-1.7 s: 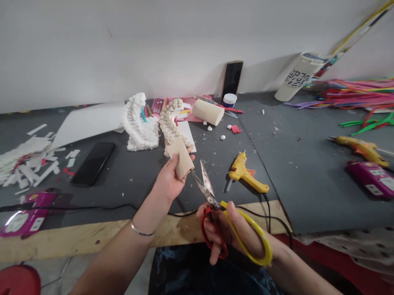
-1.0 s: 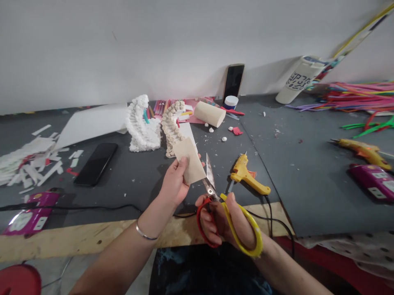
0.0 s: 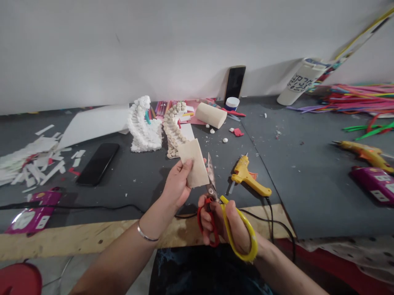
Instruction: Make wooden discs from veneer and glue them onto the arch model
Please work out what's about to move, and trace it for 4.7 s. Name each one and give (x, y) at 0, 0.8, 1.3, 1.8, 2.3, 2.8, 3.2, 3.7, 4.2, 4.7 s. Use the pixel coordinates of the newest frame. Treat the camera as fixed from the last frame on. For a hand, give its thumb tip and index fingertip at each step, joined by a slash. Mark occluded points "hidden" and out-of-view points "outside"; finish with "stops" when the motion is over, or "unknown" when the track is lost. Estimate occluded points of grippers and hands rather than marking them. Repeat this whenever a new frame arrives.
scissors with red and yellow handles: (218, 204) (219, 201) (220, 197) (220, 196) (221, 195) (222, 195) (223, 195) (254, 174) (261, 158) (267, 145)
long beige veneer piece: (195, 163) (196, 164) (200, 168) (200, 169) (202, 170) (202, 170) (202, 172) (200, 171) (199, 173) (205, 175)
left hand: (195, 158)/(197, 158) (195, 159)/(196, 159) (204, 165)/(204, 166) (203, 165)/(204, 166) (206, 167)/(207, 170) (206, 168)/(209, 169) (208, 169)/(211, 170) (204, 165)/(205, 168) (205, 168)/(201, 161) (196, 158)/(208, 163)
right hand: (231, 199)/(202, 208) (223, 194)/(206, 207) (235, 192)/(213, 205) (224, 192)/(214, 203) (221, 184)/(216, 187) (223, 189)/(222, 191) (227, 190)/(222, 192) (246, 173)/(249, 168) unknown

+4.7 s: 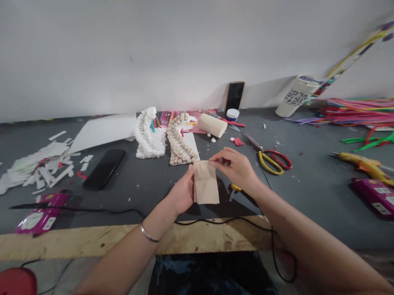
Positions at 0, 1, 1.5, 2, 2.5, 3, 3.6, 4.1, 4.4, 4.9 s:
long beige veneer piece: (206, 182) (225, 165) (183, 175) (200, 194) (198, 198) (198, 198) (198, 198) stops
flat beige veneer rectangle: hidden (196, 174) (194, 174) (212, 156) stops
left hand: (198, 165)/(209, 171) (203, 171)/(190, 152) (177, 180)/(179, 181) (195, 202)/(196, 205) (185, 205)/(187, 207) (183, 200)/(179, 206) (183, 200)/(186, 203) (191, 204)/(188, 206) (187, 199)/(186, 206) (185, 197)/(184, 201)
right hand: (213, 162)/(211, 163) (236, 156)/(238, 161) (202, 187)/(196, 184) (206, 208)/(203, 198) (213, 200)/(212, 202) (210, 196)/(218, 198) (214, 194)/(214, 198) (214, 196)/(216, 201) (212, 199)/(213, 201) (216, 194)/(217, 197)

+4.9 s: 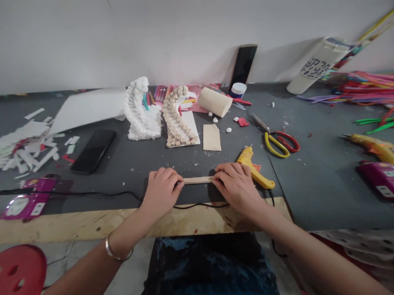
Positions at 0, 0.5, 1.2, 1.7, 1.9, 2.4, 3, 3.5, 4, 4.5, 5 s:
left hand: (182, 181)/(181, 185) (179, 179)/(176, 185) (181, 186)/(179, 189) (180, 182)/(176, 189) (180, 182)/(175, 187) (186, 186)/(184, 187) (186, 181)/(183, 185) (193, 187)/(188, 186) (192, 185)/(187, 188) (192, 182)/(188, 187) (188, 182)/(188, 186)
right hand: (215, 178)/(216, 181) (222, 170)/(224, 174) (214, 186)/(214, 189) (215, 182)/(220, 187) (216, 182)/(219, 187) (215, 188)/(214, 189) (213, 183)/(212, 186) (212, 182)/(212, 185) (209, 183)/(210, 186) (209, 181)/(212, 183) (208, 180)/(210, 181)

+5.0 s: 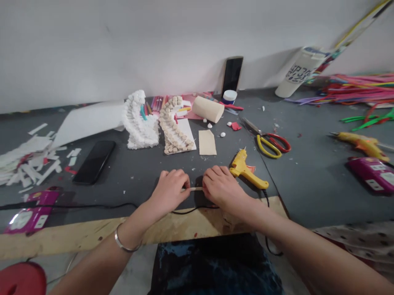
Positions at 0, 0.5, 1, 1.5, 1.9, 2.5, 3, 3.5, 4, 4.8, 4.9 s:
long beige veneer piece: (196, 188) (199, 171) (196, 158) (197, 162) (197, 163) (199, 163) (202, 162) (198, 160) (200, 159) (199, 159) (197, 162)
left hand: (187, 187)/(187, 191) (196, 171)/(196, 180) (188, 160)/(192, 161) (191, 163)/(195, 165) (191, 163)/(195, 166) (192, 165)/(196, 166) (195, 165)/(200, 169) (194, 167)/(191, 163) (189, 162)/(186, 164) (188, 162)/(190, 161) (186, 162)/(189, 161)
right hand: (206, 184)/(208, 185) (206, 170)/(205, 170) (200, 162)/(198, 155) (201, 162)/(203, 162) (203, 162)/(202, 165) (202, 164)/(204, 165) (201, 164)/(200, 152) (206, 157)/(205, 158) (210, 154)/(210, 158) (216, 147)/(211, 147) (212, 148)/(208, 151)

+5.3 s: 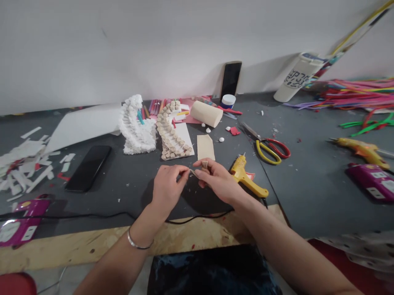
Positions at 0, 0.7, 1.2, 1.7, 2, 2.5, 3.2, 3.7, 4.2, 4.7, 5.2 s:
left hand: (188, 171)/(188, 172) (190, 174)/(192, 173) (191, 172)/(190, 175) (196, 175)/(195, 175) (195, 174)/(196, 177) (193, 171)/(193, 174) (196, 173)/(198, 172) (195, 174)/(198, 173) (191, 172)/(193, 170) (192, 168)/(189, 170) (193, 170)/(191, 173)
right hand: (196, 169)/(196, 167) (196, 173)/(195, 174) (196, 177)/(194, 178) (197, 176)/(200, 179) (195, 175)/(202, 176) (195, 176)/(197, 179) (197, 173)/(199, 176) (197, 177)/(200, 179) (202, 161)/(198, 170) (214, 154)/(208, 155) (199, 171)/(197, 171)

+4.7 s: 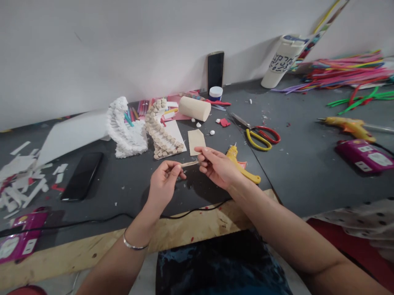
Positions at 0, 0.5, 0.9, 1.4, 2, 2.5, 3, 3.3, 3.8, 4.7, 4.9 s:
long beige veneer piece: (190, 164) (186, 168) (186, 168) (187, 168) (189, 166) (187, 164) (186, 166) (187, 166) (186, 167) (186, 175) (188, 173)
left hand: (181, 164)/(180, 167) (183, 166)/(182, 170) (182, 167)/(181, 169) (186, 166)/(184, 170) (186, 168)/(187, 167) (186, 166)/(186, 167) (185, 166)/(185, 166) (188, 167)/(190, 165) (184, 167)/(185, 167) (186, 176)/(184, 181) (190, 175)/(186, 178)
right hand: (201, 148)/(196, 150) (189, 167)/(188, 167) (190, 169)/(189, 172) (187, 169)/(190, 175) (189, 168)/(190, 171) (190, 168)/(192, 172) (189, 167)/(188, 171) (188, 166)/(190, 171) (189, 169)/(189, 174) (187, 175)/(192, 179) (188, 172)/(193, 177)

